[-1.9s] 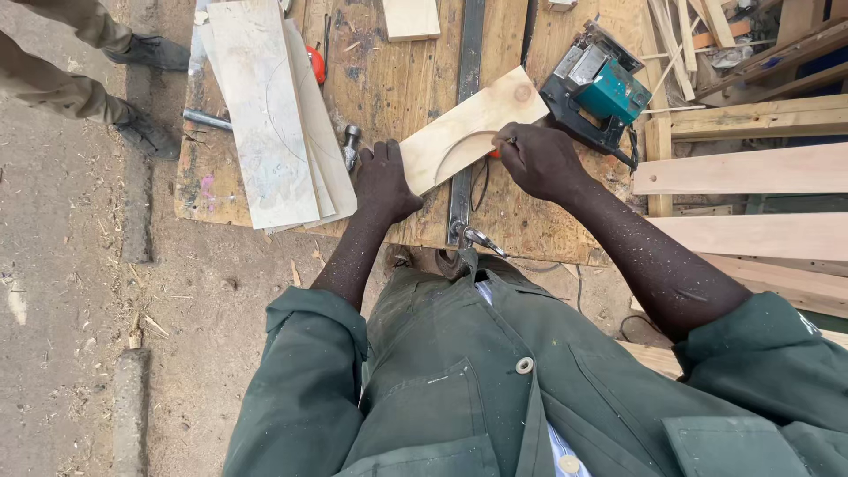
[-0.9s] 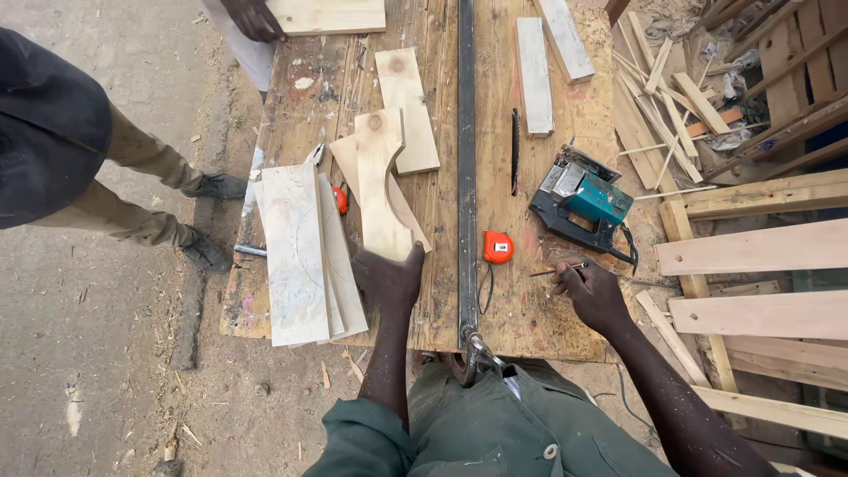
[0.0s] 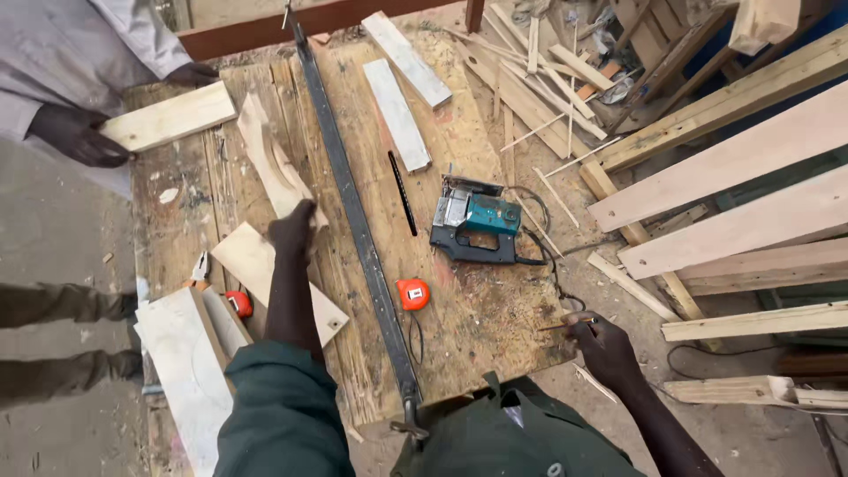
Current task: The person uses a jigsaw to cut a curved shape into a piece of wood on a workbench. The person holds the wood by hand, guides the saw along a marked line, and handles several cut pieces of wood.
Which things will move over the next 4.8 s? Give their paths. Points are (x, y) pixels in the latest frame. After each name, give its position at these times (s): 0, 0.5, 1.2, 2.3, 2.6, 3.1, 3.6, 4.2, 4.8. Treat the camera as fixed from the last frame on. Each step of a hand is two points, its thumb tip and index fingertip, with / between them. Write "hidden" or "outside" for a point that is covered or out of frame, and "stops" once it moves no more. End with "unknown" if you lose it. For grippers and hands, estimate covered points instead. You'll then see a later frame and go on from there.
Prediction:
wooden template with curved cutout: (273, 162) (398, 320) (382, 328) (388, 328) (388, 327) (386, 327) (384, 324) (378, 331) (378, 331)
pale board with pencil arc and large round knot: (289, 170) (410, 336) (398, 341) (404, 338) (404, 336) (403, 336) (403, 332) (389, 347) (389, 351)
orange pencil: (566, 323) (472, 289) (442, 274) (470, 282) (470, 279) (466, 286) (466, 282) (382, 372) (375, 363)
left hand: (312, 204)/(310, 210) (384, 406)/(347, 362) (370, 418)/(319, 381) (358, 410)/(316, 367) (360, 414)/(317, 370) (360, 412)/(319, 371) (363, 413)/(320, 371) (355, 413)/(318, 370) (354, 413)/(317, 371)
right hand: (574, 315)/(563, 327) (465, 286)/(462, 288) (435, 275)/(438, 275) (461, 282)/(461, 288) (463, 278)/(464, 285) (456, 286)/(455, 292) (457, 279)/(456, 282) (377, 370)/(381, 366) (368, 360)/(364, 356)

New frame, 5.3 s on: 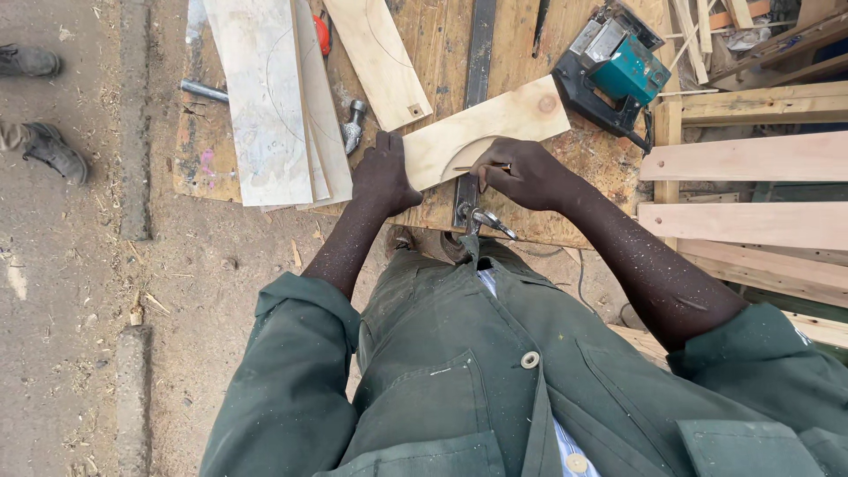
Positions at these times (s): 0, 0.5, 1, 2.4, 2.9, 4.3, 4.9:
wooden template with curved cutout: (480, 125) (481, 124) (483, 122) outside outside (435, 36) (490, 92)
pale board with pencil arc and large round knot: (469, 154) (481, 150) (486, 148) (447, 26) stops
pale rectangular board with small knots: hidden hidden hidden outside outside (464, 60) (482, 123)
orange pencil: (480, 167) (512, 151) (560, 168) (628, 170) (665, 238) (508, 156) (568, 123)
left hand: (417, 198)/(393, 139) (416, 199)/(394, 138) (417, 193)/(396, 136) outside outside (450, 145)/(390, 107) (431, 161)/(419, 88)
right hand: (482, 162)/(471, 166) (513, 156)/(517, 158) (555, 165)/(553, 173) (616, 162)/(592, 174) (660, 234)/(633, 243) (497, 164)/(491, 177) (560, 120)/(564, 114)

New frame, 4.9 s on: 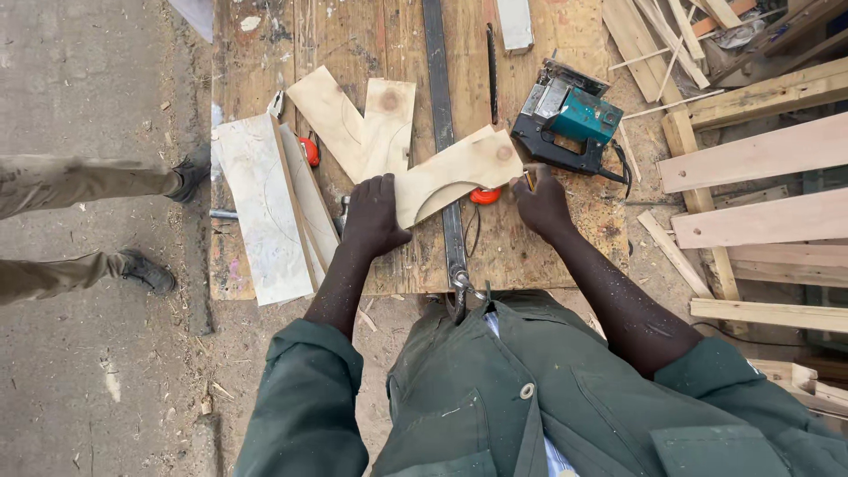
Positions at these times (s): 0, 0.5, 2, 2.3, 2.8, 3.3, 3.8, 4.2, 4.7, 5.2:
wooden template with curved cutout: (450, 168) (436, 169) (436, 172) (436, 172) (436, 173) (439, 172) (439, 173) (435, 174) (440, 153) (364, 164)
pale rectangular board with small knots: (449, 195) (443, 193) (444, 196) (444, 197) (443, 197) (438, 196) (436, 195) (435, 195) (439, 185) (438, 177)
orange pencil: (527, 179) (524, 149) (522, 155) (524, 156) (534, 151) (474, 186) (445, 214) (496, 180) (439, 222) (425, 221)
left hand: (411, 235)/(390, 178) (401, 243)/(366, 192) (392, 246)/(361, 197) (390, 245)/(361, 196) (388, 251)/(352, 186) (417, 182)/(406, 172) (418, 183)/(406, 172) (415, 181)/(404, 172) (423, 182)/(397, 166) (420, 209)/(398, 169)
right hand: (517, 179)/(524, 171) (516, 152)/(512, 145) (517, 161)/(512, 163) (518, 161)/(513, 163) (529, 154)/(521, 155) (471, 182)/(464, 180) (438, 210)/(429, 214) (482, 175)/(476, 180) (434, 219)/(431, 214) (537, 160)/(546, 130)

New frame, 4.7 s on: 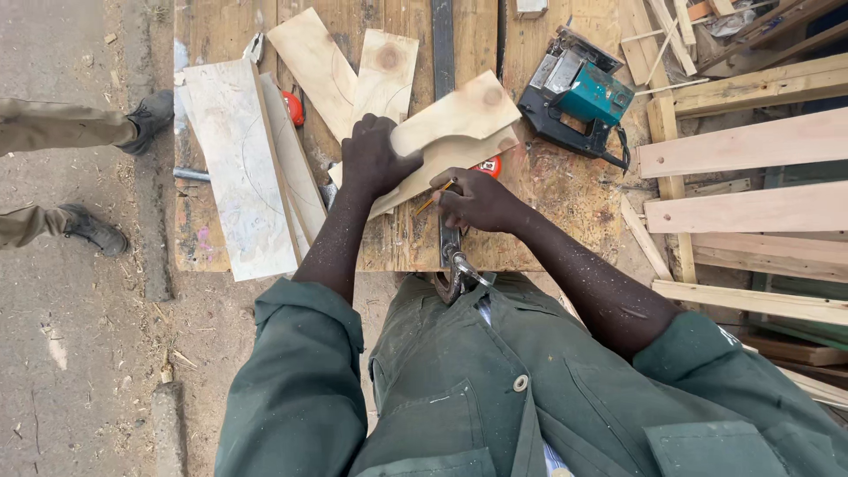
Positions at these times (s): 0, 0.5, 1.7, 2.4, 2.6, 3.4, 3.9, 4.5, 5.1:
wooden template with curved cutout: (440, 122) (404, 190) stops
pale rectangular board with small knots: (444, 159) (444, 149) (610, 274) (592, 265) (588, 265) stops
orange pencil: (433, 197) (415, 193) stops
teal and black jigsaw: (579, 95) (576, 91) (772, 382) (672, 357) (656, 356) (648, 354) (645, 350) (642, 343) (641, 343)
left hand: (424, 153)/(395, 134) (419, 184)/(396, 138) (561, 289)/(573, 241) (553, 223)/(534, 225) (549, 224)/(534, 227) (544, 219)/(537, 218) (543, 219)/(536, 219) (541, 219)/(535, 221) (553, 223)/(544, 219)
right hand: (438, 197)/(432, 190) (544, 137)/(556, 105) (814, 401)/(812, 397) (690, 356)/(696, 383) (669, 351)/(675, 377) (662, 358)/(669, 378) (656, 356)/(665, 376) (654, 348)/(659, 363) (654, 348)/(660, 364)

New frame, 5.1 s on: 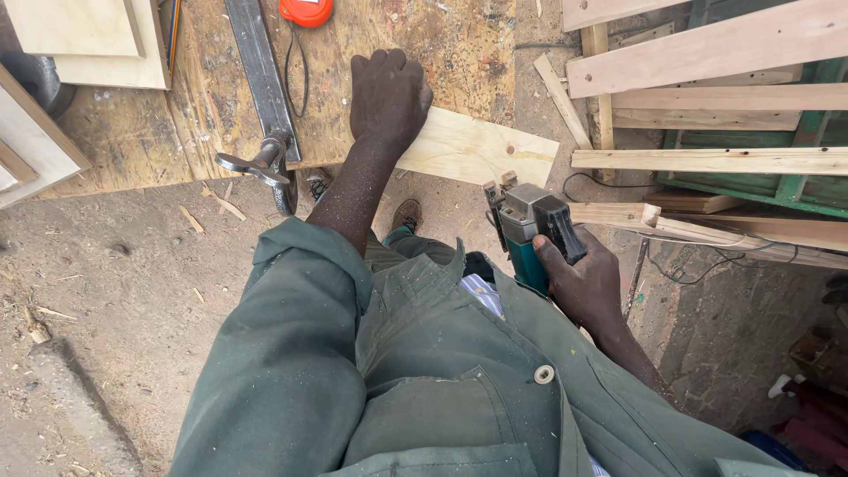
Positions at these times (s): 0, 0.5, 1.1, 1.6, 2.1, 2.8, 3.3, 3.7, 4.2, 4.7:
pale rectangular board with small knots: (464, 146) (463, 145) (459, 144) (460, 144) (463, 148) (454, 152) (450, 155) (446, 152) stops
teal and black jigsaw: (534, 232) (536, 227) (533, 218) (531, 213) (531, 209) (522, 197) (516, 191) (510, 186) (504, 186) (496, 181)
left hand: (426, 87)/(413, 81) (429, 87)/(419, 85) (434, 81)/(421, 76) (436, 84)/(425, 80) (436, 82)/(425, 82) (432, 61)/(415, 89) (428, 62)/(411, 77) (436, 76)/(415, 69) (436, 67)/(412, 65) (434, 69)/(412, 65)
right hand: (541, 240)/(551, 255) (541, 234)/(566, 256) (540, 229)/(553, 232) (541, 229)/(556, 235) (541, 225)/(554, 224) (534, 215)/(557, 218) (532, 212)/(544, 203) (527, 208)/(547, 202) (522, 204)/(544, 203) (517, 202)/(531, 192)

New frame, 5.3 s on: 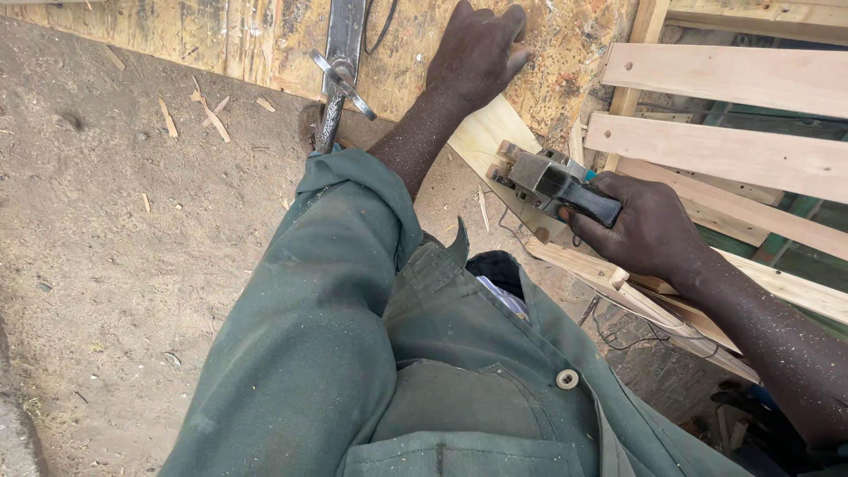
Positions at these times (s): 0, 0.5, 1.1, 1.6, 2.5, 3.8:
teal and black jigsaw: (553, 188) (548, 182) (540, 179) (534, 172) (521, 172) (510, 164)
left hand: (530, 57)/(514, 37) (531, 58)/(518, 26) (529, 60)/(526, 11) (529, 59)/(527, 13) (553, 42)/(522, 31) (554, 33)/(522, 36)
right hand: (569, 216)/(585, 208) (566, 214)/(584, 202) (559, 209)/(580, 199) (557, 204)/(573, 193) (541, 201)/(564, 189) (531, 192)/(546, 177)

